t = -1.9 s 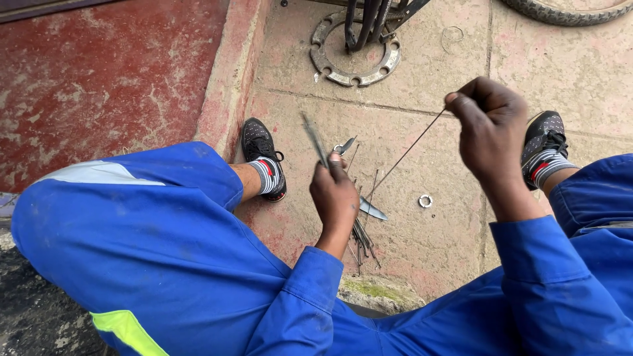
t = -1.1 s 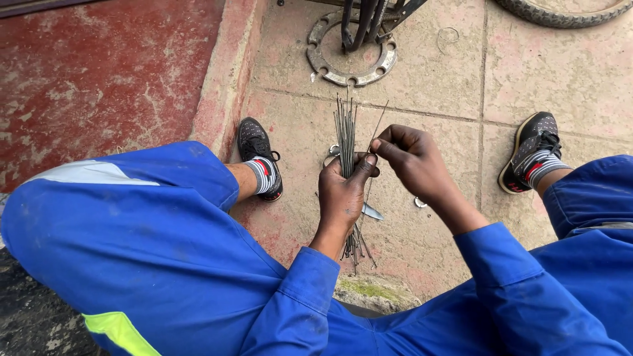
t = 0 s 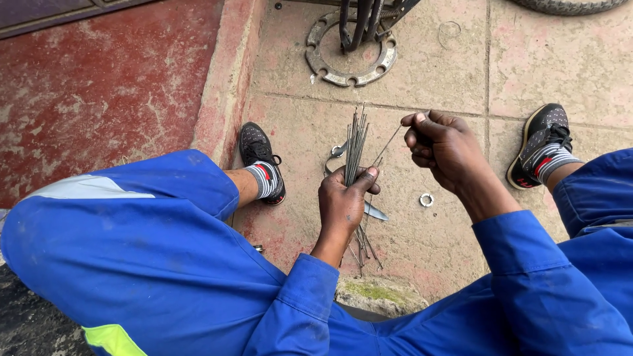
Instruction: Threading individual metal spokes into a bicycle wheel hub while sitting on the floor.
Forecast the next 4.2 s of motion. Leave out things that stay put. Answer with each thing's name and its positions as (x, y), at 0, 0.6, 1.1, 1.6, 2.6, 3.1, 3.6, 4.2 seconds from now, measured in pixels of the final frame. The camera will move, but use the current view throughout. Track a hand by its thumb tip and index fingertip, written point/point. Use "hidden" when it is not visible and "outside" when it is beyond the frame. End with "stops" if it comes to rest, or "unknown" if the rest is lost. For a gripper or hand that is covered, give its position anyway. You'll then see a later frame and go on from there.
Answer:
right hand: (418, 117)/(409, 120) (418, 127)/(411, 120) (411, 125)/(413, 124) (409, 124)/(418, 135) (405, 121)/(418, 135) (414, 111)/(422, 135) (414, 108)/(423, 142) (416, 107)/(419, 137)

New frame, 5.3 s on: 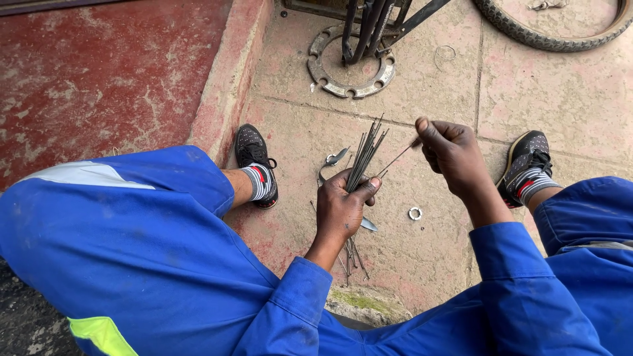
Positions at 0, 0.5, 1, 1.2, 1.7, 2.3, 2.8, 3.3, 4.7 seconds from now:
bundle of metal spokes: (351, 186) (352, 186) (352, 185) (354, 186) (336, 186) (345, 185) (342, 180) (341, 182) (364, 193)
slightly bent metal spoke: (380, 174) (380, 174) (380, 173) (381, 170) (456, 125) (402, 153) (368, 172) (372, 167) (381, 190)
left hand: (379, 182)/(374, 192) (380, 182)/(376, 193) (380, 181)/(375, 191) (379, 179)/(378, 188) (356, 170)/(351, 190) (356, 167)/(368, 182) (366, 171)/(366, 181) (368, 168)/(367, 181) (381, 190)/(389, 197)
right hand: (420, 117)/(421, 147) (424, 116)/(423, 151) (410, 130)/(400, 150) (402, 137)/(401, 151) (532, 90)/(518, 109) (456, 107)/(438, 120) (398, 158)/(405, 151) (402, 154)/(415, 157) (390, 171)/(418, 178)

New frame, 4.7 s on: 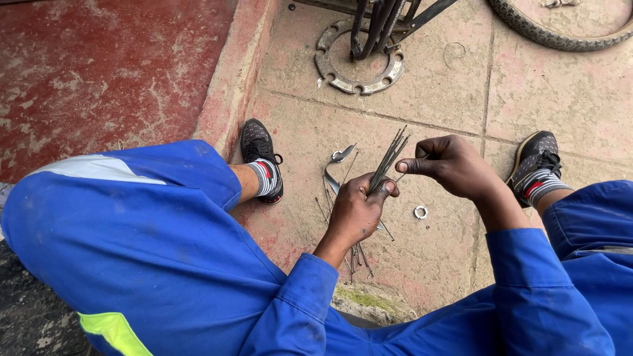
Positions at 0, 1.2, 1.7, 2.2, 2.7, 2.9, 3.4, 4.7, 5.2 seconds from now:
bundle of metal spokes: (370, 190) (334, 204) (326, 195) (316, 187) (307, 167) (315, 161) (330, 165) (339, 168) (363, 171)
slightly bent metal spoke: (388, 188) (400, 151) (373, 253) (373, 253) (373, 253) (373, 253) (373, 253) (393, 244) (397, 237)
left hand: (388, 187)/(396, 195) (323, 172)/(342, 181) (319, 162)/(337, 170) (310, 149)/(322, 162) (285, 131)/(303, 141) (292, 131)/(315, 134) (324, 140)/(345, 139) (348, 155)/(359, 160) (371, 153)/(387, 165)
right hand: (397, 169)/(425, 176) (414, 135)/(430, 151) (383, 204)/(386, 200) (362, 215)/(370, 222) (361, 230)/(369, 238) (364, 208)/(367, 216) (416, 175)/(410, 179) (379, 227)/(381, 224) (369, 220)/(383, 225)

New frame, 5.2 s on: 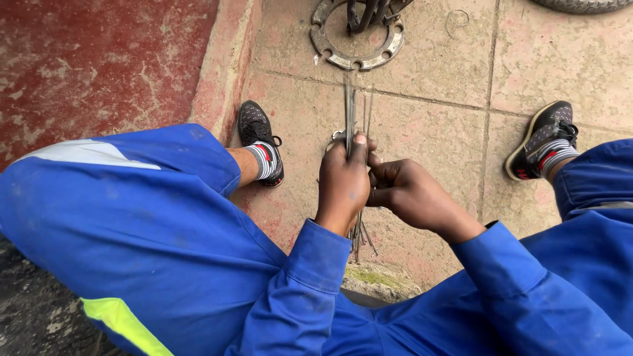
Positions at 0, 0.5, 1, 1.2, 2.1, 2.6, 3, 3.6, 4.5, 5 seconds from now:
bundle of metal spokes: (349, 153) (349, 175) (351, 174) (351, 176) (362, 183) (360, 184) (357, 184) stops
thin metal spoke: hidden hidden hidden hidden (372, 184) (368, 186) (358, 192) stops
left hand: (356, 135)/(373, 146) (358, 166)/(368, 178) (357, 165)/(368, 177) (359, 164)/(371, 177) (377, 169)/(374, 185) (376, 178)/(374, 185) (372, 172)/(364, 184) stops
right hand: (357, 200)/(371, 205) (422, 160)/(408, 152) (414, 150)/(395, 143) (413, 155)/(400, 146) (395, 162)/(399, 168) (415, 154)/(414, 160) (405, 163)/(409, 167) (402, 164)/(405, 164) (400, 154)/(412, 177) (396, 170)/(400, 174)

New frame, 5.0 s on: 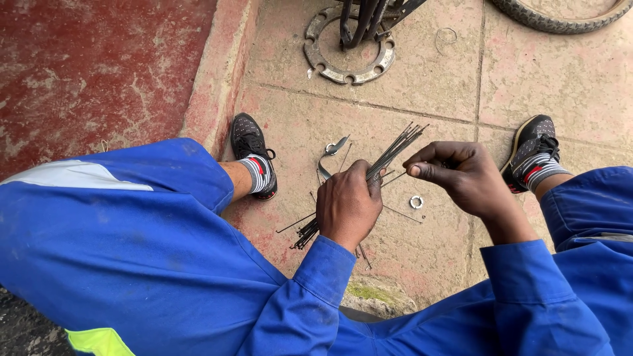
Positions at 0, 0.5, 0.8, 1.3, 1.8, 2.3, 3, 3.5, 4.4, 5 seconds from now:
bundle of metal spokes: (359, 185) (358, 184) (358, 186) (358, 185) (358, 186) (358, 186) (356, 187) (340, 179) (273, 165) (308, 158)
thin metal spoke: (361, 195) (361, 195) (360, 195) (361, 194) (362, 194) (362, 193) (360, 193) (357, 192) (400, 174) (455, 154)
left hand: (376, 175)/(370, 185) (374, 177)/(368, 185) (374, 177)/(367, 185) (375, 175)/(368, 186) (374, 176)/(367, 185) (375, 176)/(367, 185) (375, 174)/(367, 186) (356, 159)/(352, 166) (276, 145)/(284, 137) (320, 140)/(326, 144)
right hand: (404, 170)/(407, 174) (402, 167)/(410, 177) (401, 171)/(407, 175) (401, 167)/(405, 175) (405, 165)/(406, 164) (403, 152)/(408, 172) (411, 141)/(409, 182) (398, 155)/(399, 173) (451, 136)/(442, 137) (533, 120)/(528, 140)

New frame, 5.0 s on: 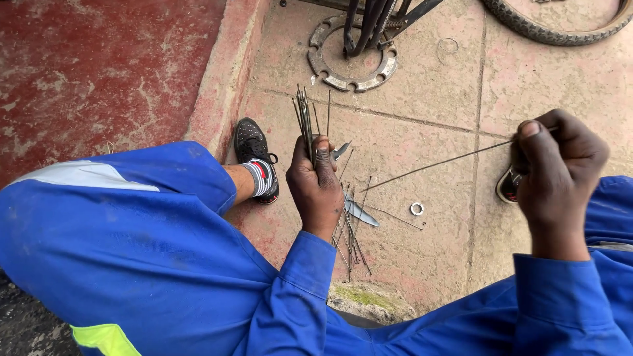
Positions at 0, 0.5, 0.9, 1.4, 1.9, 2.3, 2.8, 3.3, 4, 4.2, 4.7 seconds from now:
bundle of metal spokes: (313, 160) (335, 166) (348, 173) (356, 176) (356, 177) (358, 179) (362, 181) stops
thin metal spoke: (327, 148) (349, 163) (363, 172) (371, 175) (370, 175) (374, 177) (376, 181) stops
left hand: (324, 143)/(330, 147) (350, 146)/(355, 163) (368, 154)/(369, 169) (377, 160)/(375, 177) (376, 161)/(376, 178) (380, 162)/(379, 179) (387, 167)/(385, 183) (389, 168)/(387, 186) stops
right hand: (531, 126)/(526, 146) (374, 212)/(384, 214) (419, 151)/(411, 145) (429, 138)/(416, 131) (440, 131)/(418, 137) (432, 138)/(417, 133) (435, 134)/(431, 134) (426, 140)/(429, 141) (427, 144)/(431, 143) (429, 146)/(433, 146) (430, 135)/(437, 163)

